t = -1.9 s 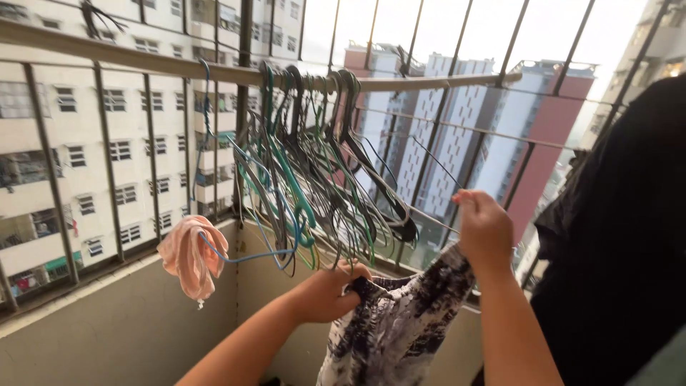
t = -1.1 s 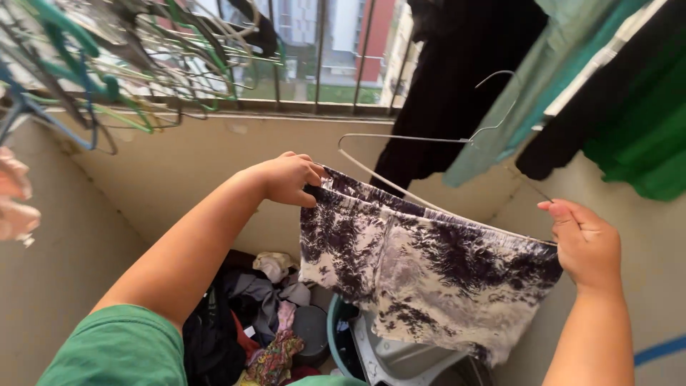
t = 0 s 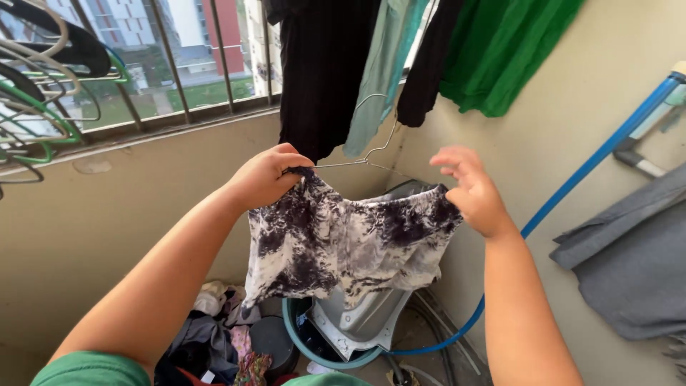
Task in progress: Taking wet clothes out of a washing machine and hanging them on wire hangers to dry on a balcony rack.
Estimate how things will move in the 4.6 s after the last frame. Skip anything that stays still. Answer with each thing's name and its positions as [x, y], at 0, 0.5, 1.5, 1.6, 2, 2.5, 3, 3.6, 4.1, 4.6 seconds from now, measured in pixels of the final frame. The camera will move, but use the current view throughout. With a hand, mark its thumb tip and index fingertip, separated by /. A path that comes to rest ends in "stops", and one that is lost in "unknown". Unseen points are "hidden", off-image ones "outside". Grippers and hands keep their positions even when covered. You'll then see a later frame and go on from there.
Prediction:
black and white tie-dye shorts: [348, 241] [393, 213] outside outside outside outside [533, 2] hidden hidden hidden
thin silver wire hanger: [367, 162] [418, 96] outside outside outside outside hidden hidden hidden hidden
left hand: [298, 180]/[311, 168] [338, 116]/[362, 94] outside outside outside outside [479, 338]/[496, 325] outside outside outside
right hand: [452, 192]/[440, 175] [533, 151]/[514, 153] outside outside outside outside [475, 360]/[499, 341] outside outside outside

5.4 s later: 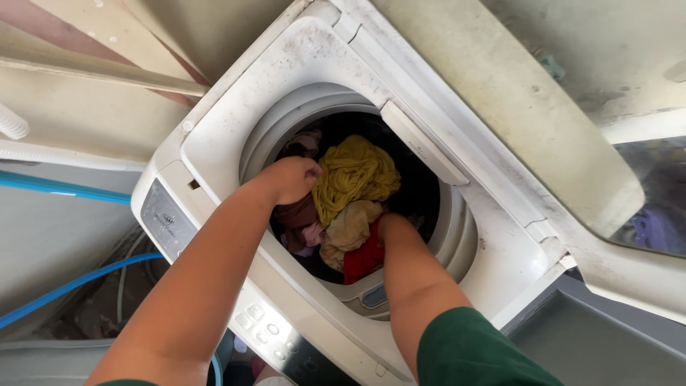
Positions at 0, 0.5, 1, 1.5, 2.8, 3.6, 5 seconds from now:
red T-shirt: [364, 255] [342, 237] [338, 209] [151, 226] outside outside outside
mustard yellow garment: [354, 172] [345, 182] [346, 226] [346, 226] hidden hidden hidden
left hand: [312, 179]/[320, 171] [309, 189]/[316, 178] [277, 225]/[297, 198] outside outside unknown
right hand: [379, 186]/[384, 184] [346, 204]/[346, 208] [394, 207]/[357, 184] [283, 231]/[245, 176] outside outside outside

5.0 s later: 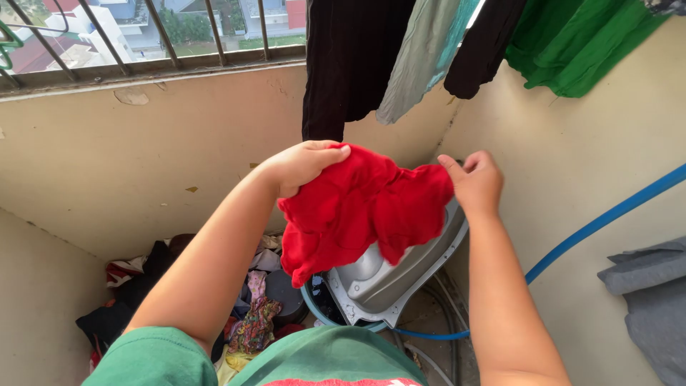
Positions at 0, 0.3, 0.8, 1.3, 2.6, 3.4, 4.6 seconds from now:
red T-shirt: [359, 204] [343, 213] [345, 209] [343, 227] [270, 200] [159, 181] [308, 153]
left hand: [348, 155]/[352, 159] [347, 137]/[363, 141] [271, 158]/[272, 161] [267, 200]/[270, 194] [209, 179]/[233, 154] [129, 118]/[132, 88] [314, 124]/[343, 78]
right hand: [437, 159]/[459, 175] [380, 210]/[362, 201] [442, 192]/[445, 193] [437, 187]/[439, 187] [292, 158]/[282, 134] outside [379, 197]/[360, 186]

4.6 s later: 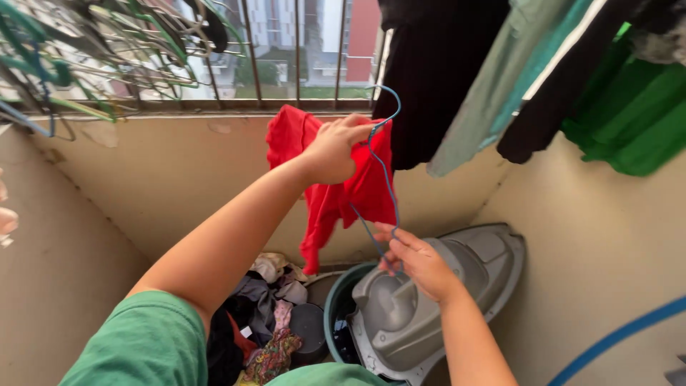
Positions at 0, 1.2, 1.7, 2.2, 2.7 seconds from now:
red T-shirt: [338, 188] [378, 252] [420, 269] [408, 281] [478, 238]
blue wire hanger: [375, 153] [382, 183] [511, 187] [480, 194] [560, 114]
left hand: [347, 162]/[379, 125] [393, 190]/[389, 199] [355, 208]/[367, 192] [412, 196]/[422, 181] [465, 128]/[474, 131]
right hand: [398, 239]/[381, 226] [430, 218]/[443, 202] [546, 210]/[554, 208] [525, 234]/[536, 230] [484, 323]/[526, 335]

